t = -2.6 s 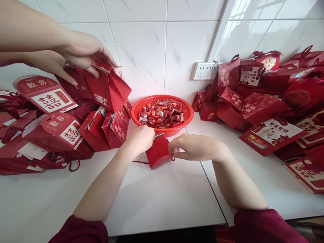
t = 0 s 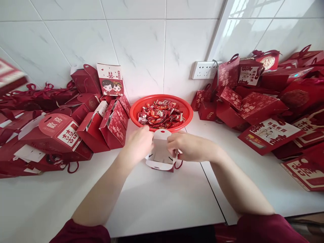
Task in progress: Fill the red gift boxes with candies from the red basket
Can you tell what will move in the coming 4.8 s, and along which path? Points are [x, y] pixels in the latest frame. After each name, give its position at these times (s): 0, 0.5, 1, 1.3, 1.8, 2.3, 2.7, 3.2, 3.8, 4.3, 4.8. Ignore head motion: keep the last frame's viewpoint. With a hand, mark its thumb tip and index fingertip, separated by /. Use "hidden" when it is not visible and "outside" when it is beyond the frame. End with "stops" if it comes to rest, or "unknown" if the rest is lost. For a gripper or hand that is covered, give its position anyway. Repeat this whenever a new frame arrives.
dark red candy packet: hidden hidden hidden hidden hidden [167, 118] [175, 114] [166, 130] [162, 146] [163, 160] [163, 160]
left hand: [154, 143]/[151, 143] [156, 149]/[155, 152] [152, 131]/[147, 135] [153, 137]/[148, 143] [151, 140]/[146, 145] [152, 135]/[148, 141] [159, 118]/[158, 129] [166, 127]/[161, 124] [152, 137]/[155, 138] [156, 132]/[154, 131] [150, 128]/[153, 131]
right hand: [181, 153]/[177, 159] [181, 163]/[176, 163] [176, 129]/[171, 134] [159, 124]/[156, 120] [161, 129]/[149, 118] [168, 122]/[165, 120] [176, 120]/[177, 112] [172, 128]/[166, 119] [166, 144]/[160, 146] [183, 115]/[179, 119] [172, 105]/[173, 103]

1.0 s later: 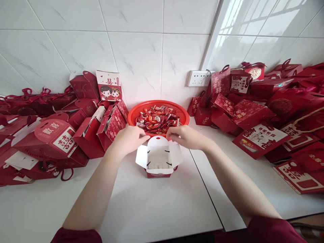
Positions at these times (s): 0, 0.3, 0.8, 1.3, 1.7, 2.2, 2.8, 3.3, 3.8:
dark red candy packet: hidden hidden hidden [164, 124] [172, 121] [164, 136] [160, 152] [161, 167] [161, 167]
left hand: [150, 137]/[145, 141] [151, 143]/[146, 149] [148, 146]/[144, 151] [150, 141]/[146, 146] [157, 125]/[156, 135] [163, 133]/[159, 130] [150, 143]/[153, 144] [154, 138]/[152, 137] [148, 134]/[151, 137]
right hand: [173, 135]/[169, 140] [157, 130]/[154, 126] [159, 135]/[147, 123] [165, 128]/[162, 126] [174, 127]/[174, 119] [170, 135]/[164, 125] [163, 150]/[158, 152] [180, 122]/[176, 125] [169, 111]/[171, 109]

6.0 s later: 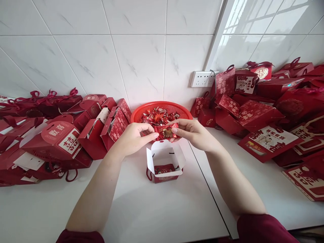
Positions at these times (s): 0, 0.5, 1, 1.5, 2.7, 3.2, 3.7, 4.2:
red patterned candy packet: [167, 132] [166, 147] [162, 165] stops
small orange-red wrapped candy: hidden hidden hidden hidden hidden hidden [171, 131] [165, 124]
right hand: [173, 129]/[167, 131] [171, 147]/[167, 145] [182, 124]/[181, 128] [173, 130]/[175, 129] [170, 125]/[168, 125] [171, 129]/[172, 128] [169, 135]/[174, 134] [167, 124]/[163, 120]

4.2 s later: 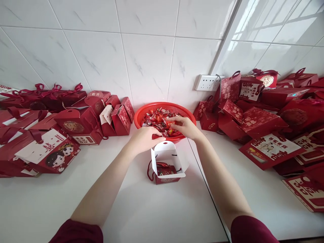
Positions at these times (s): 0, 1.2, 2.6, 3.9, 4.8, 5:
small orange-red wrapped candy: [169, 126] [171, 131] [172, 162] hidden hidden hidden
left hand: [165, 137]/[164, 138] [166, 125]/[168, 138] [149, 148]/[148, 148] [168, 154]/[162, 164] [162, 154]/[167, 159] [168, 162]/[169, 159]
right hand: [171, 125]/[167, 121] [182, 134]/[173, 128] [193, 142]/[190, 146] unknown

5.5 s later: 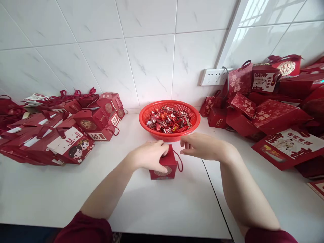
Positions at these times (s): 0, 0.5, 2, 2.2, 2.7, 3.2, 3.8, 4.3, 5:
small red gift box with gold emblem and cord handles: [164, 164] hidden [107, 141] stops
small red gift box with rounded flaps: [217, 117] [217, 117] [217, 117] [217, 117] [217, 117] [217, 117] [217, 117] [210, 113] [209, 113]
red gift box with white illustrated panel: [289, 147] [289, 147] [289, 147] [285, 142] [286, 159] [290, 144] [294, 148] stops
right hand: [183, 151]/[184, 149] [190, 144]/[191, 143] [308, 117]/[323, 114] [294, 124]/[313, 123] [302, 147]/[296, 142] [313, 136]/[311, 133] [243, 126]/[258, 124] [205, 109]/[213, 104] [211, 111]/[221, 110]

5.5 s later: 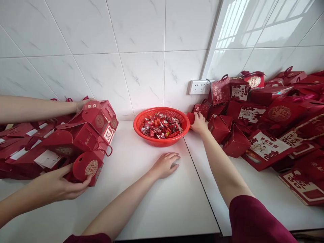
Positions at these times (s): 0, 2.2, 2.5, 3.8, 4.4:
small red gift box with rounded flaps: [192, 119] [170, 155] [164, 150] [160, 145] [157, 152]
left hand: [179, 166]/[182, 158] [160, 144]/[158, 149] [154, 143]/[149, 114] unknown
right hand: [187, 124]/[195, 113] [174, 127]/[166, 139] [174, 126]/[165, 142] [175, 124]/[172, 138] [166, 154]/[169, 157]

